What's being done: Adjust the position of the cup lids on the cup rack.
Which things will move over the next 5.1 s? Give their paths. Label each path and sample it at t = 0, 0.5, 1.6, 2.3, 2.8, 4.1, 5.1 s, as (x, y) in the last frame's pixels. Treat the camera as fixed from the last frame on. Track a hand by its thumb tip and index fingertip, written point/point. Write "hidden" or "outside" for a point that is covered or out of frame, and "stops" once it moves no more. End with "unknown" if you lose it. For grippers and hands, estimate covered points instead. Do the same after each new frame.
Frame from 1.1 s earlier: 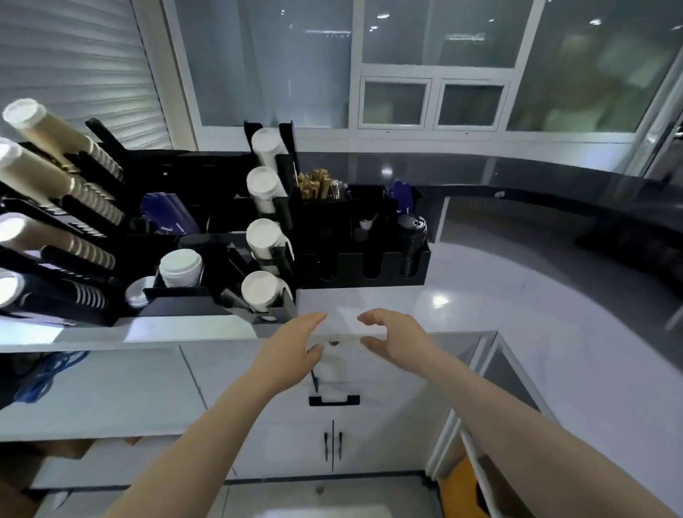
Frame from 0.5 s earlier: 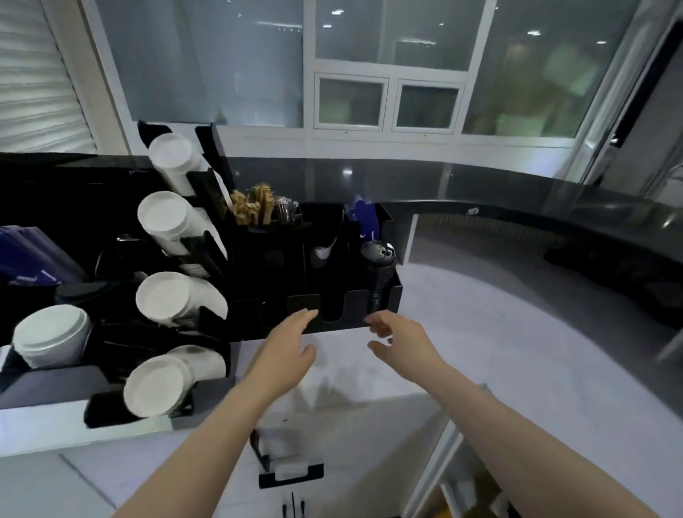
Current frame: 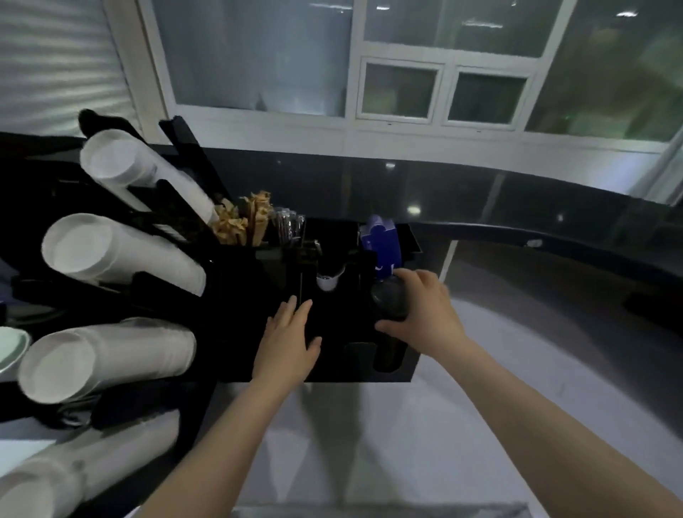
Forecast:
stack of black cup lids: (391, 296) (387, 291) (324, 313) (339, 333) (324, 311) (290, 333) hidden
left hand: (319, 330)/(305, 292) (322, 340)/(295, 290) (282, 353)/(258, 303) (285, 362)/(266, 310) (284, 360)/(263, 308) (253, 366)/(236, 316) (342, 353)/(333, 305)
right hand: (377, 324)/(396, 268) (383, 327)/(389, 268) (321, 342)/(325, 287) (324, 358)/(326, 324) (327, 337)/(328, 298) (266, 352)/(270, 335) (383, 336)/(389, 286)

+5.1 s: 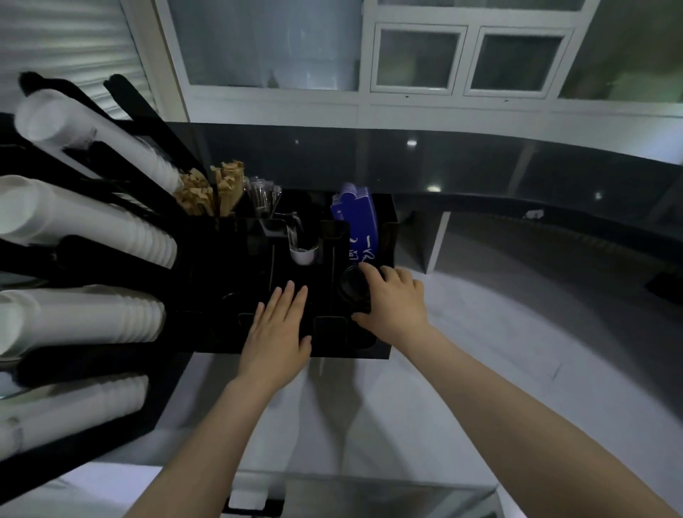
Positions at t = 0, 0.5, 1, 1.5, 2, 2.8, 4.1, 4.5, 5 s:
stack of black cup lids: (360, 284) (360, 281) (212, 382) outside outside outside hidden hidden hidden
stack of white cup lids: outside outside outside outside outside outside outside (5, 322) outside
left hand: (309, 329)/(300, 279) (298, 339)/(288, 288) (153, 462)/(146, 385) outside outside outside outside outside outside
right hand: (354, 313)/(364, 261) (354, 313)/(366, 261) (199, 422)/(223, 352) outside outside outside/(1, 324) outside outside outside

